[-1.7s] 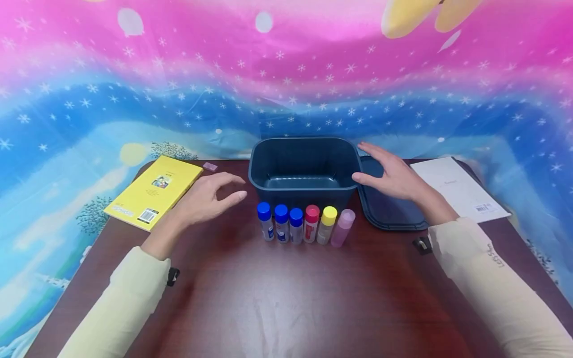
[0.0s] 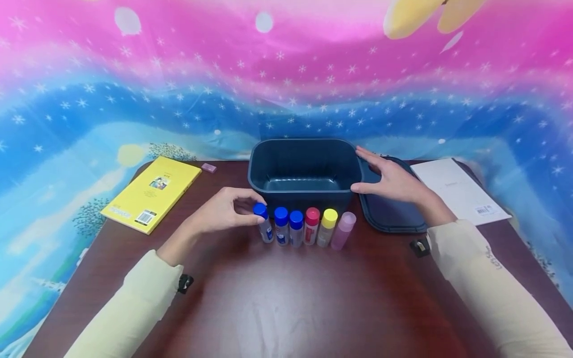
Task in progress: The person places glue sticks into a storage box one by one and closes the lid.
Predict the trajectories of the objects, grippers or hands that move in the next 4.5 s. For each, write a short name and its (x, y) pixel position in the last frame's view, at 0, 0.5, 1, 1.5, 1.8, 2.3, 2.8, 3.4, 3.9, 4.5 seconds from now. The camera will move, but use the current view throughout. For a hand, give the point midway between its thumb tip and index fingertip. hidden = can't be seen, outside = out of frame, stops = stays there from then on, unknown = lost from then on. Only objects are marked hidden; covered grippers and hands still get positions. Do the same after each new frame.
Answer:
blue-capped glue stick: (263, 223) (254, 211) (254, 195) (250, 178) (251, 171) (257, 162) (271, 162) (282, 159) (288, 159) (291, 163)
left hand: (268, 214) (254, 198) (248, 177) (236, 158) (235, 150) (242, 145) (262, 146) (280, 144) (291, 142) (296, 146)

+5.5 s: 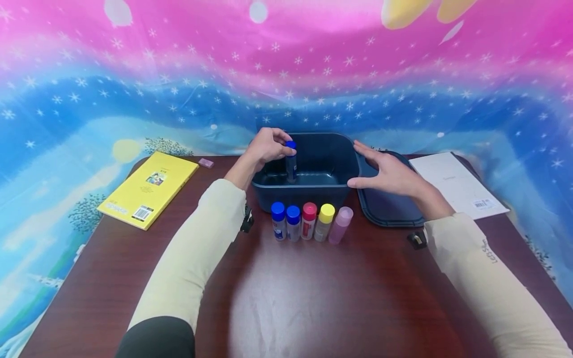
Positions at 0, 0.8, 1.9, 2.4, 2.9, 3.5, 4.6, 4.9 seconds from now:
left hand: (297, 147) (295, 143) (285, 142) (279, 151) (272, 170) (272, 200) (284, 212) (279, 211)

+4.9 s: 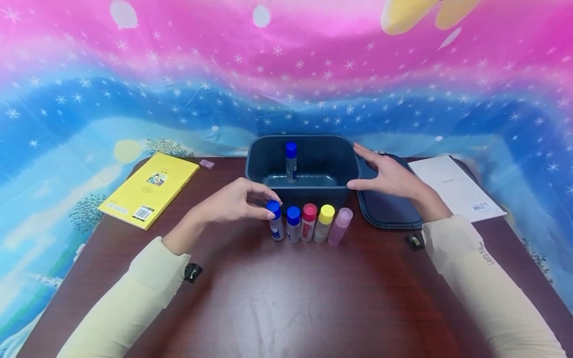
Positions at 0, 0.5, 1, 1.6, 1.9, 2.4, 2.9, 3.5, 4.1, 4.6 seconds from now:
blue-capped glue stick: (276, 221) (266, 202) (265, 189) (265, 163) (267, 159) (274, 159) (277, 161) (283, 164) (288, 167) (289, 170)
left hand: (280, 211) (265, 189) (255, 171) (244, 142) (248, 139) (268, 141) (279, 144) (289, 147) (295, 152) (295, 156)

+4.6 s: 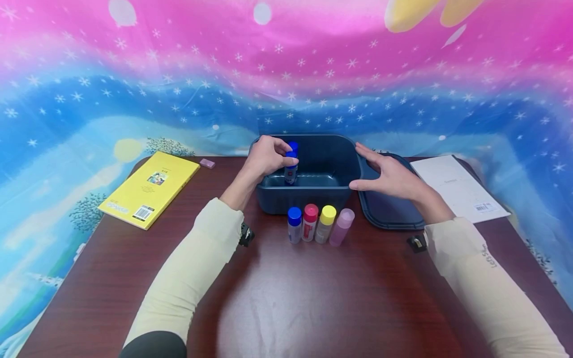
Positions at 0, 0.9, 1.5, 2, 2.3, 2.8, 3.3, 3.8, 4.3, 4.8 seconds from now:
blue-capped glue stick: (295, 225) (295, 225) (295, 225) (295, 225) (295, 225) (295, 225) (295, 225) (294, 226) (293, 222) (288, 215)
left hand: (297, 156) (296, 157) (294, 155) (290, 162) (289, 171) (292, 187) (295, 206) (298, 217) (298, 214) (292, 203)

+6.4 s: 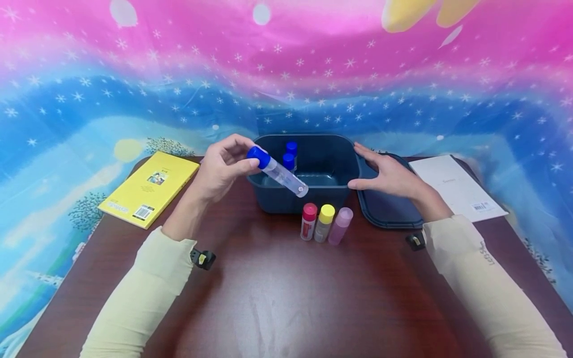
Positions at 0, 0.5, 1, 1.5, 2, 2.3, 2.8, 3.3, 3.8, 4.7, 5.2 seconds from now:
left hand: (259, 156) (255, 150) (270, 146) (282, 154) (289, 166) (292, 172) (292, 175) (291, 175) (287, 176) (272, 153) (256, 147)

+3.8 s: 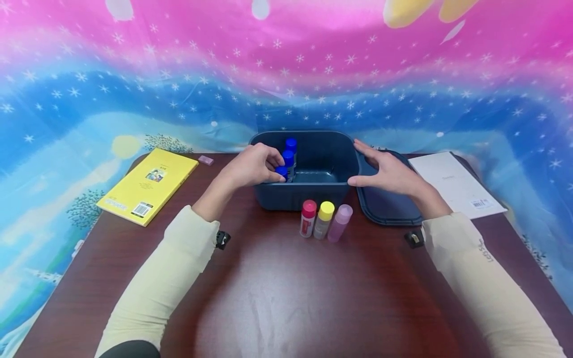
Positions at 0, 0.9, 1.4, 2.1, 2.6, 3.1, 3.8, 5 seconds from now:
translucent pink glue stick: (340, 223) (340, 223) (340, 223) (340, 223) (340, 223) (340, 223) (353, 205) (352, 161)
left hand: (287, 174) (272, 151) (255, 145) (251, 146) stops

